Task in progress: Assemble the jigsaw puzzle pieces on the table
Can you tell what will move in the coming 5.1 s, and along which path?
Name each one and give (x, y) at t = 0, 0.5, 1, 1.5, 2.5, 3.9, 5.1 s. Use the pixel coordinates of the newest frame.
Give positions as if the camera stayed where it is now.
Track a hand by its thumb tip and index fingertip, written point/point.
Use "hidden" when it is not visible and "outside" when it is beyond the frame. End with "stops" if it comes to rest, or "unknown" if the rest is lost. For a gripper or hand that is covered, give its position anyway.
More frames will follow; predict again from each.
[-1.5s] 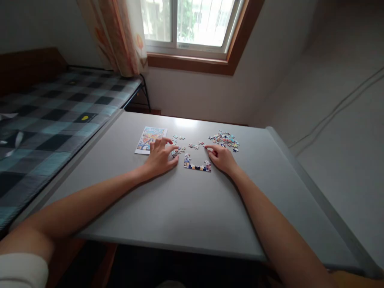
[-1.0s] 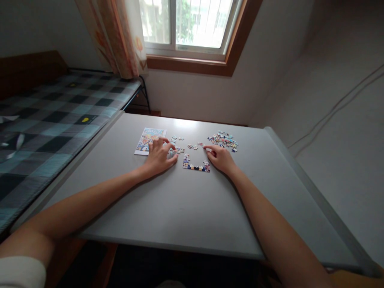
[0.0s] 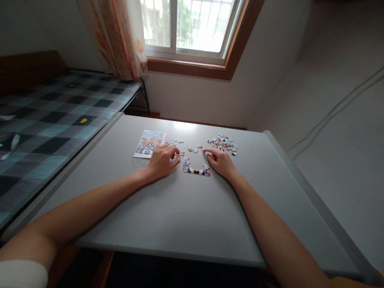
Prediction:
left hand: (178, 155)/(177, 156) (185, 169)/(190, 166) (187, 170)/(192, 168) (177, 157)/(172, 149) (178, 156)/(175, 153) (178, 155)/(181, 153) (180, 154)/(185, 151)
right hand: (209, 156)/(203, 151) (209, 153)/(204, 148) (213, 143)/(208, 142) (211, 146)/(205, 145) (210, 146)/(204, 145) (209, 148)/(204, 147) (205, 153)/(202, 154)

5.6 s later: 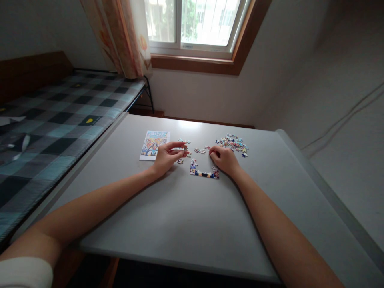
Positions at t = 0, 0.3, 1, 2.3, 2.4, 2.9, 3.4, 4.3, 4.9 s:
small colorful jigsaw piece: (185, 148) (186, 148) (172, 139) (171, 136) (170, 136) (171, 137) (170, 138) (173, 140) (173, 140)
left hand: (188, 152)/(185, 145) (188, 153)/(186, 147) (173, 138)/(172, 136) (168, 137)/(167, 137) (168, 137)/(167, 137) (167, 138)/(167, 138) (167, 139)/(167, 138) (171, 140)/(171, 140) (171, 140)/(171, 140)

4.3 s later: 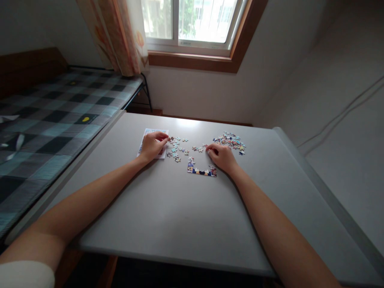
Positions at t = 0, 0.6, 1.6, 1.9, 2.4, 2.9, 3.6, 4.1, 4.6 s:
left hand: (169, 138)/(169, 138) (169, 138)/(169, 138) (169, 139)/(169, 139) (169, 138)/(169, 139) (171, 142)/(172, 142) (173, 143)/(173, 144) (177, 144)/(178, 144) (192, 173)/(195, 168) (192, 173)/(195, 169)
right hand: (210, 151)/(205, 151) (211, 151)/(205, 152) (210, 151)/(206, 151) (210, 151)/(205, 151) (211, 151)/(206, 151) (211, 151)/(206, 151) (211, 151)/(206, 151) (216, 145)/(209, 142) (218, 143)/(210, 140)

